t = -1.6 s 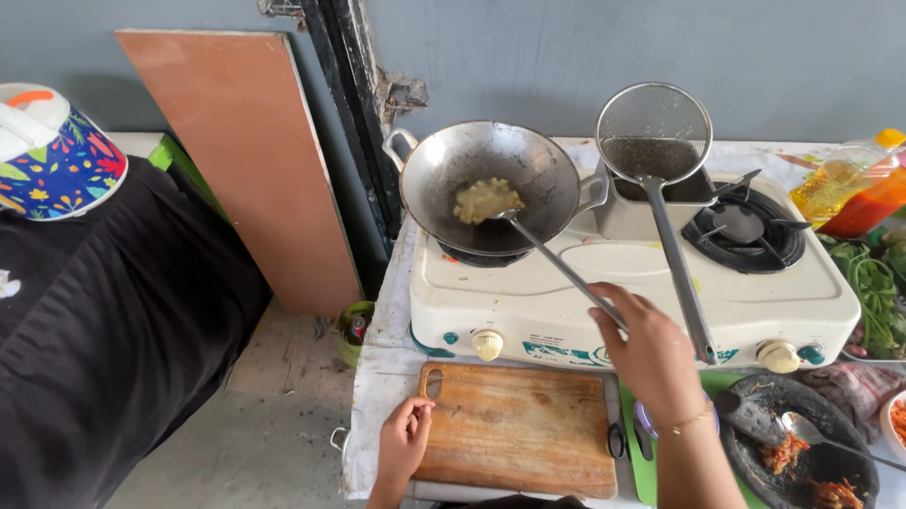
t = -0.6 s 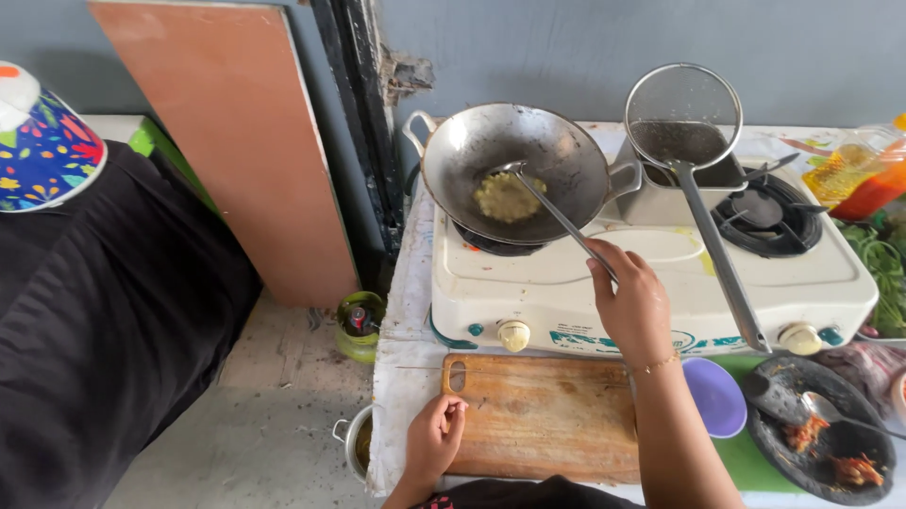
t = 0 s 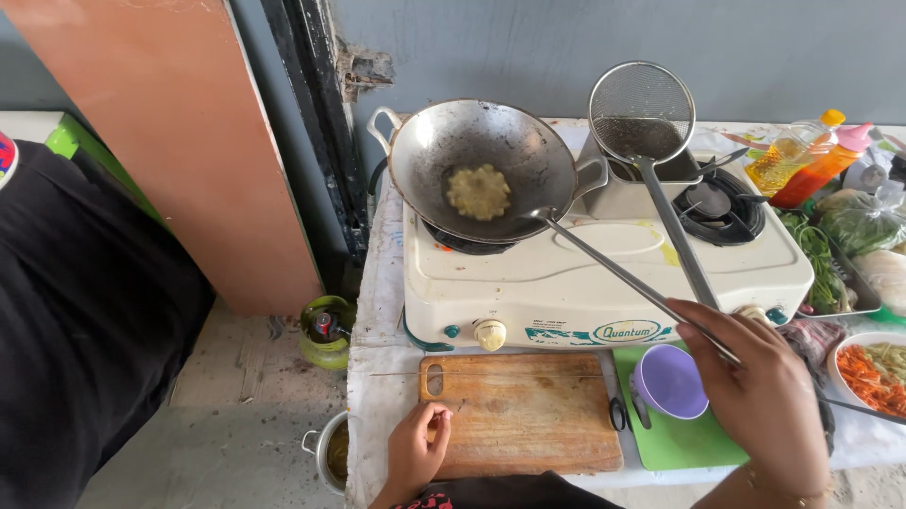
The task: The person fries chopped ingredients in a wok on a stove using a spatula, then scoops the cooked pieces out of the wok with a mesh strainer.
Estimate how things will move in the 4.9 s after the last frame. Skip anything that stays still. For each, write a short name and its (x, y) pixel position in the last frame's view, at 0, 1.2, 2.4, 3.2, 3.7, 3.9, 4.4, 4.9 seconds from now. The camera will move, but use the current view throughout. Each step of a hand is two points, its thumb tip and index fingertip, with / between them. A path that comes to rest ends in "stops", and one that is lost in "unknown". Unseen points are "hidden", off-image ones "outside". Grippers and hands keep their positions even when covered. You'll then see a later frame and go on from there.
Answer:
long-handled metal spatula: (623, 276) (529, 208) (540, 223) (553, 234) (628, 277) (591, 264) (523, 198) (529, 188)
right hand: (684, 332)/(676, 299) (564, 251)/(568, 231) (581, 267)/(582, 249) (596, 281)/(596, 259) (677, 326)/(680, 298) (637, 311)/(640, 286) (564, 238)/(566, 221) (567, 227)/(570, 214)

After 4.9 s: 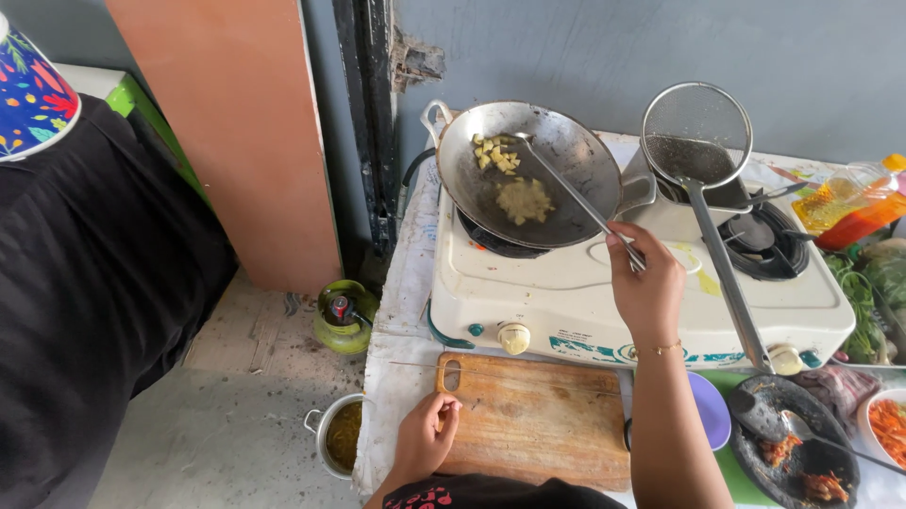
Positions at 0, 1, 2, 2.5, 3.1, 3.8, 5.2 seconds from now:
long-handled metal spatula: (575, 194) (679, 291) (573, 206) (623, 263) (600, 263) (581, 222) (586, 202)
right hand: (609, 238)/(614, 224) (735, 356)/(740, 329) (601, 251)/(605, 233) (670, 312)/(672, 288) (635, 315)/(639, 290) (611, 265)/(613, 243) (619, 253)/(620, 234)

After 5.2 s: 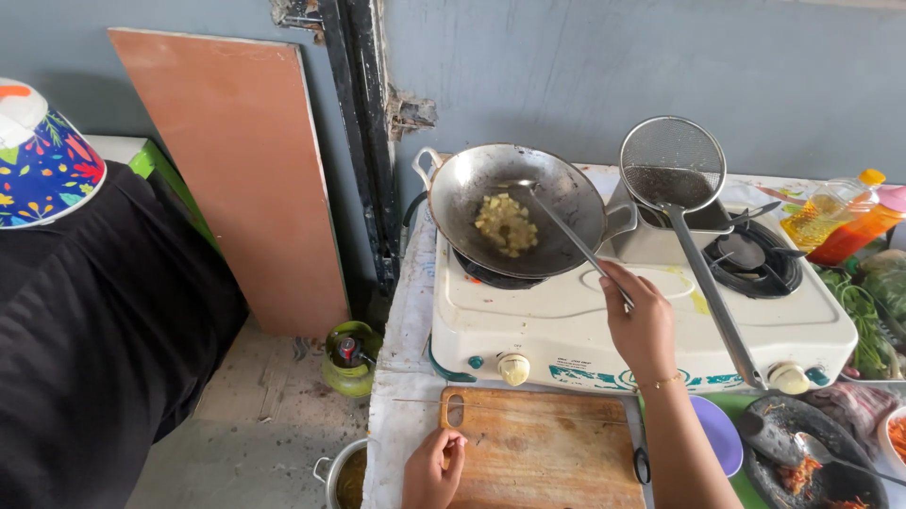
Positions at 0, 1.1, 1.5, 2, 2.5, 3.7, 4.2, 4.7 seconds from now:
long-handled metal spatula: (569, 233) (659, 301) (588, 261) (568, 234) (586, 253) (582, 255) (579, 225) (599, 269)
left hand: (460, 440)/(458, 443) (455, 435)/(453, 435) (450, 426)/(453, 425) (446, 423)/(448, 421) stops
right hand: (604, 279)/(604, 261) (719, 349)/(713, 318) (628, 296)/(625, 278) (605, 266)/(602, 251) (622, 287)/(618, 272) (627, 293)/(622, 276) (614, 260)/(611, 245) (634, 306)/(631, 285)

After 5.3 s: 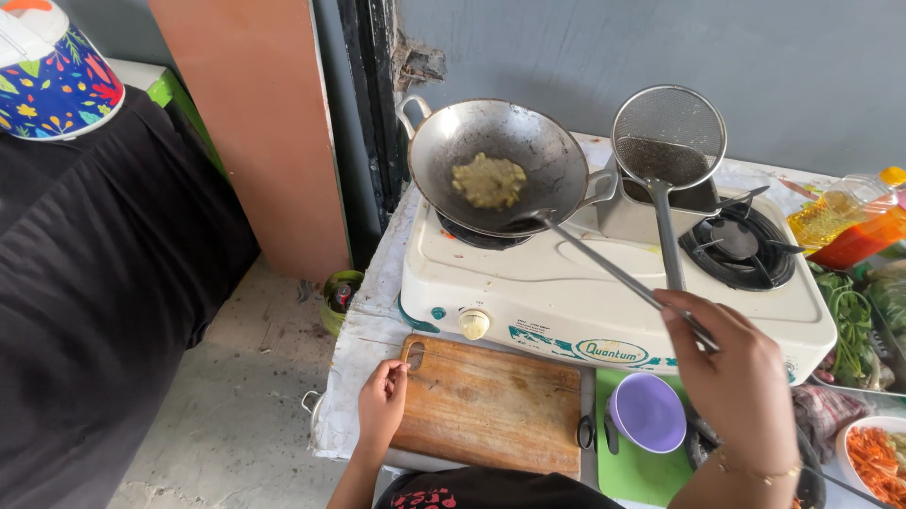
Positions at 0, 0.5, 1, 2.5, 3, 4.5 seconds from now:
long-handled metal spatula: (613, 271) (540, 219) (541, 196) (533, 209) (551, 222) (536, 194)
left hand: (404, 370)/(406, 367) (452, 402)/(451, 402) (474, 423)/(471, 421) stops
right hand: (664, 312)/(663, 289) (570, 266)/(571, 243) (570, 242)/(570, 223) (562, 257)/(562, 234) (581, 271)/(580, 250) (567, 243)/(568, 224)

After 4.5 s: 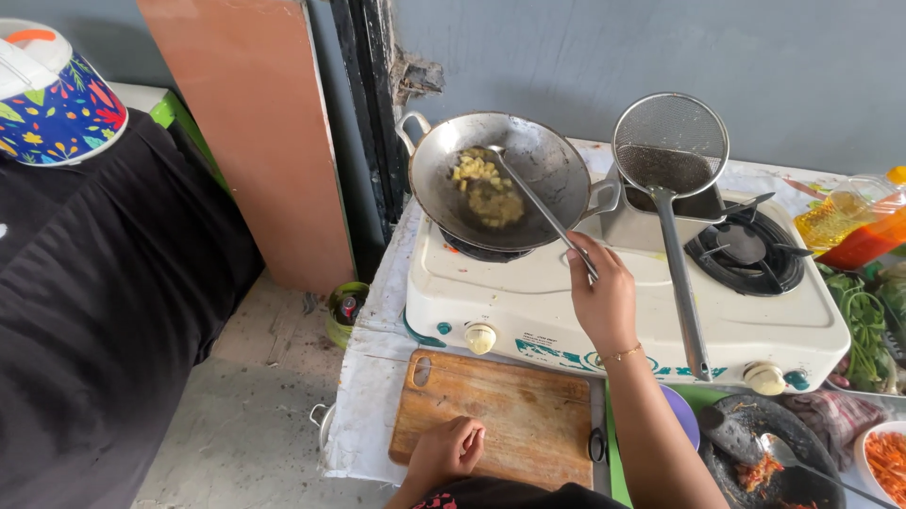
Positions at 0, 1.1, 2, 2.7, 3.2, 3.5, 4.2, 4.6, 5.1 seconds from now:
long-handled metal spatula: (538, 204) (634, 281) (536, 207) (591, 274) (606, 281) (552, 245) (556, 226) (608, 266) (586, 270)
right hand: (571, 252)/(571, 233) (687, 337)/(686, 307) (572, 255)/(573, 237) (636, 323)/(635, 297) (654, 336)/(654, 308) (590, 292)/(589, 268) (588, 271)/(587, 249) (657, 315)/(654, 289) (634, 316)/(633, 290)

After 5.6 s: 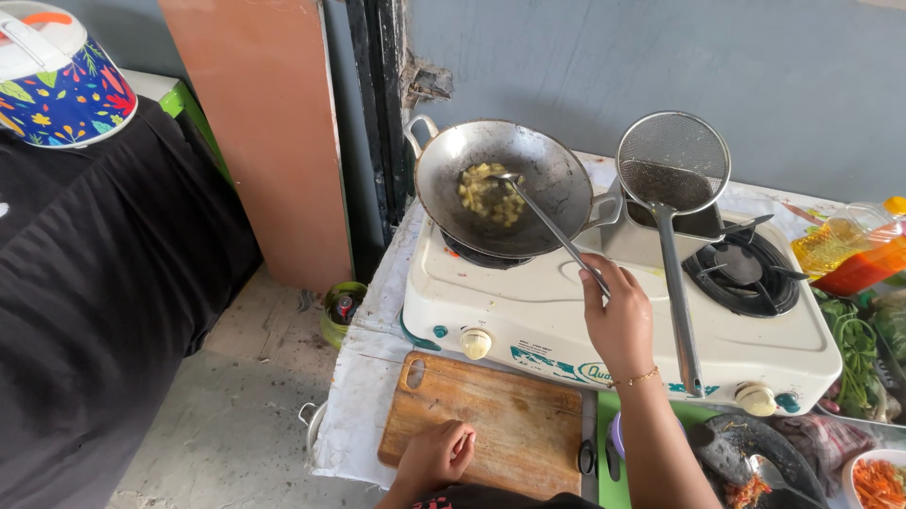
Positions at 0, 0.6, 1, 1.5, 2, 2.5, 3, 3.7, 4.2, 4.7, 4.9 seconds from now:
long-handled metal spatula: (552, 228) (561, 248) (616, 292) (595, 289) (546, 224) (550, 226) (605, 281) (576, 271) (540, 217) (541, 214) (543, 223)
right hand: (585, 272)/(586, 256) (591, 291)/(593, 270) (661, 344)/(663, 315) (639, 339)/(641, 313) (578, 265)/(579, 248) (579, 265)/(580, 248) (649, 330)/(649, 304) (613, 321)/(613, 296) (573, 260)/(573, 244) (572, 259)/(573, 243) (573, 267)/(573, 251)

